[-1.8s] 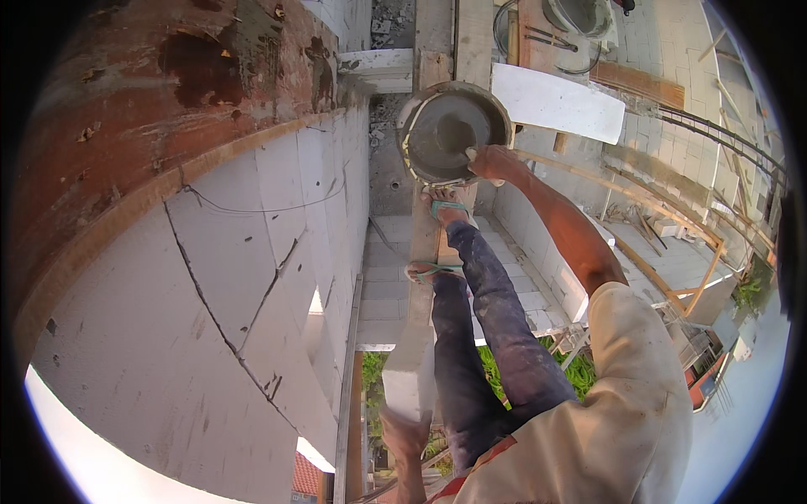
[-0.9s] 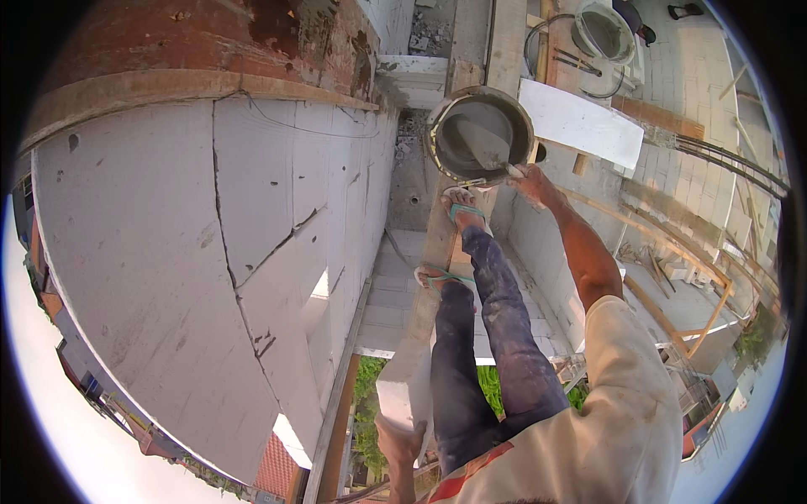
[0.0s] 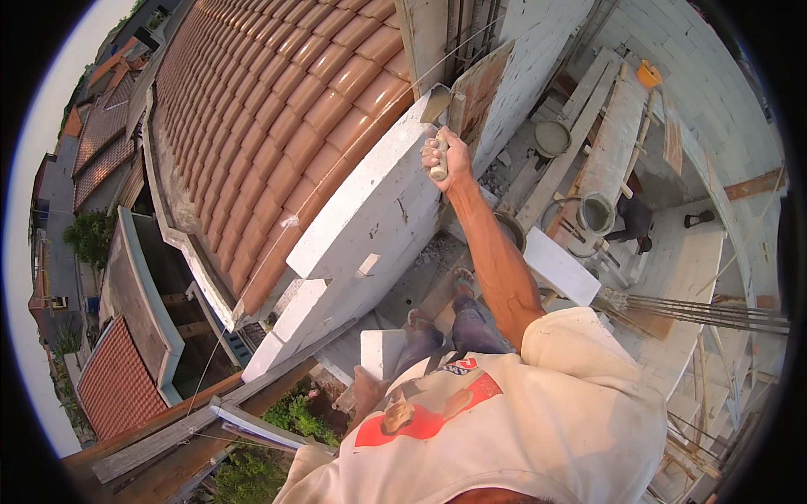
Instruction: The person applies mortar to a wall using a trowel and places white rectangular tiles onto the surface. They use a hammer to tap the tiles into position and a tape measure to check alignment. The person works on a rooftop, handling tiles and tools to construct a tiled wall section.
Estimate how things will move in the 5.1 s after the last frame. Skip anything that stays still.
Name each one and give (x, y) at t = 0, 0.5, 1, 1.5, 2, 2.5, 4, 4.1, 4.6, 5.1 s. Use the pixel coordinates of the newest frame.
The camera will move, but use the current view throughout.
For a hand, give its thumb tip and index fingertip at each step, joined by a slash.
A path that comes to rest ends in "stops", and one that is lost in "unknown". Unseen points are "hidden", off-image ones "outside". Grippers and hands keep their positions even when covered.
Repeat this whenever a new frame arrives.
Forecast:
mortar trowel: (438, 123) (431, 134) (444, 155) (387, 154) (460, 197) (507, 263) (411, 140) (417, 140) (383, 181) (415, 247)
white concrete block: (381, 353) (383, 374) (386, 361) (383, 362) (383, 365) (376, 363) (384, 360) (383, 362) (381, 364) (370, 348)
left hand: (389, 381)/(365, 374) (394, 391)/(370, 392) (391, 379)/(374, 379) (394, 385)/(372, 383) (393, 389)/(372, 384) (386, 393)/(355, 380) (388, 384)/(370, 378) (381, 383)/(373, 382) (361, 381)/(370, 384) (380, 381)/(352, 366)
right hand: (443, 130)/(429, 133) (441, 152)/(441, 160) (460, 187)/(467, 180) (420, 178)/(410, 165) (464, 232)/(472, 222) (510, 275)/(512, 277) (453, 142)/(435, 129) (454, 151)/(439, 135) (416, 205)/(404, 184) (446, 275)/(441, 258)

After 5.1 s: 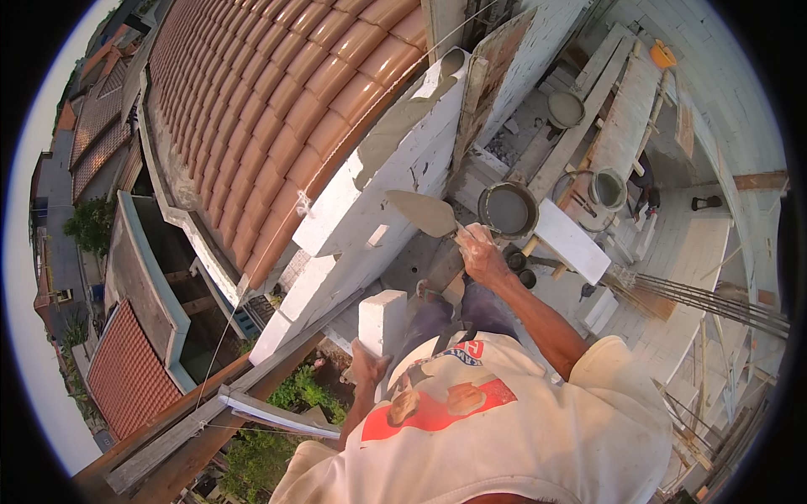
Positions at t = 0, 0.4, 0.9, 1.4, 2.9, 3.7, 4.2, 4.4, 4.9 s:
mortar trowel: (431, 218) (513, 236) (522, 232) (530, 228) (529, 215) stops
white concrete block: (382, 323) (390, 301) (410, 294) (421, 290) (427, 235) (476, 221) (510, 288) (513, 302) (497, 257)
left hand: (392, 357)/(363, 342) (393, 337)/(363, 314) (415, 328)/(381, 303) (428, 318)/(395, 297) (416, 323)/(357, 262) (465, 243)/(417, 203) (472, 253)/(483, 250) (477, 259)/(485, 265) (439, 333)/(432, 269)
right hand: (465, 249)/(460, 231) (506, 248)/(509, 253) (518, 249)/(525, 253) (520, 246)/(522, 250) (438, 308)/(438, 253) (512, 281)/(508, 245) (560, 292)/(598, 248) (543, 308)/(565, 269) (545, 304)/(552, 239)

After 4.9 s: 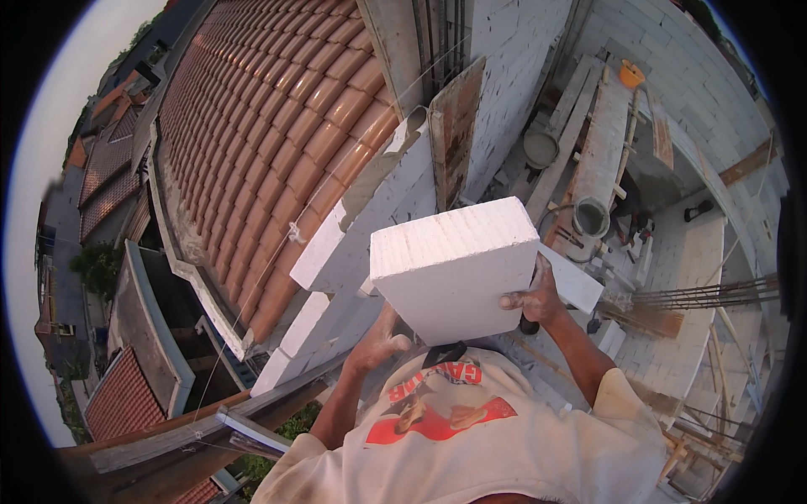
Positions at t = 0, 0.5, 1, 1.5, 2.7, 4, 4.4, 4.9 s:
white concrete block: (456, 271) (309, 148) (315, 131) (359, 136) (379, 113) (392, 120) stops
left hand: (411, 341)/(408, 294) (272, 244)/(215, 173) (294, 157)/(260, 130) (354, 152)/(319, 129) (375, 133)/(335, 112) (395, 130)/(363, 110) stops
right hand: (500, 303)/(504, 249) (399, 214)/(391, 160) (489, 277)/(485, 275) (523, 332)/(521, 339) (514, 348)/(520, 351) (516, 335)/(524, 333) (515, 341)/(523, 344) (516, 330)/(524, 334)

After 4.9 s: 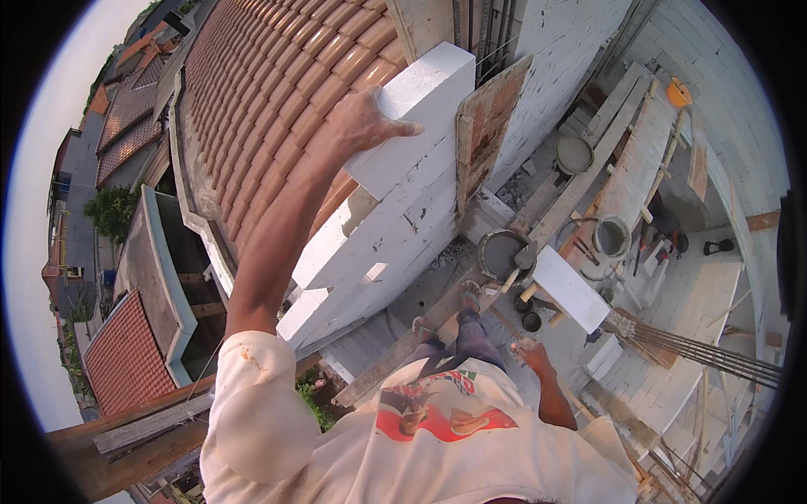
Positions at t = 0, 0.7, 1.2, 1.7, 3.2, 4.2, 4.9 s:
claw hammer: hidden hidden outside outside outside (475, 70) (465, 85)
left hand: (416, 131)/(381, 104) (425, 124)/(387, 89) (384, 203)/(342, 181) (387, 198)/(359, 168) (388, 191)/(353, 163) (383, 182)/(344, 151) (382, 183)/(343, 154)
right hand: (511, 347)/(519, 350) (512, 343)/(522, 338) (517, 341)/(525, 337) outside (593, 3)/(590, 1) (485, 116)/(486, 83) (484, 124)/(481, 87)

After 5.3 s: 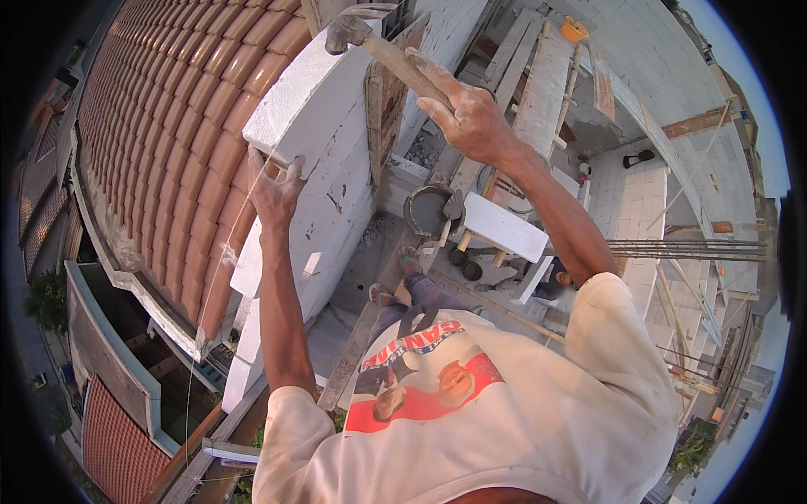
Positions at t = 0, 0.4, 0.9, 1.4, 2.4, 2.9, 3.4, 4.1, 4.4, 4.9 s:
claw hammer: (397, 63) (474, 285) (479, 343) (494, 307) (548, 195) (567, 171) (578, 116) (585, 59) (572, 20) outside
left hand: (301, 158)/(257, 138) (354, 198)/(312, 180) (421, 217)/(415, 186) (424, 159)/(414, 144) (474, 130)/(460, 126) (458, 109)/(452, 106) (483, 83)/(479, 81) (563, 27)/(557, 31) (572, 16)/(572, 22) outside
right hand: (429, 108)/(428, 74) (472, 316)/(475, 313) (475, 359)/(477, 364) (488, 329)/(491, 333) (543, 211)/(548, 216) (560, 180)/(562, 182) (560, 165)/(560, 171) (584, 60)/(583, 65) (572, 20)/(571, 23) (574, 32)/(576, 42)

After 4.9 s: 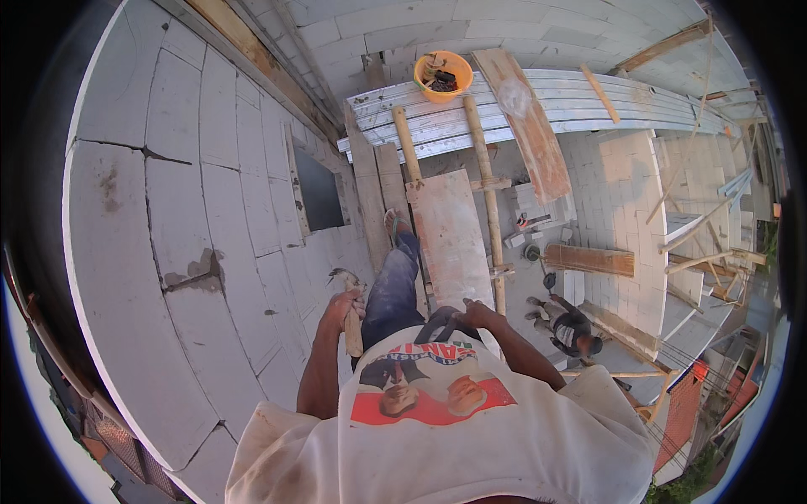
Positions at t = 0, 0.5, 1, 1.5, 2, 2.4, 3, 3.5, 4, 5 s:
claw hammer: (352, 312) (349, 257) (391, 216) (450, 189) (457, 195) (459, 195) (456, 200) (460, 196) (460, 193) (436, 153)
handful of nails: hidden hidden hidden hidden hidden (453, 100) (446, 95) (448, 97) (447, 98) (423, 65)
left hand: (361, 289)/(360, 294) (376, 225)/(363, 242) (402, 189)/(388, 203) (456, 186)/(433, 204) (464, 194)/(438, 212) (465, 195)/(440, 214) (467, 199)/(441, 220) (469, 194)/(444, 217) (469, 192)/(442, 215) (450, 136)/(445, 157)
right hand: (451, 316)/(464, 299) (439, 178)/(467, 166) (465, 107)/(470, 111) (440, 95)/(442, 93) (446, 100)/(448, 99) (452, 101)/(455, 102) (443, 95)/(443, 92) (445, 98)/(450, 97) (442, 100)/(447, 100) (417, 59)/(419, 67)

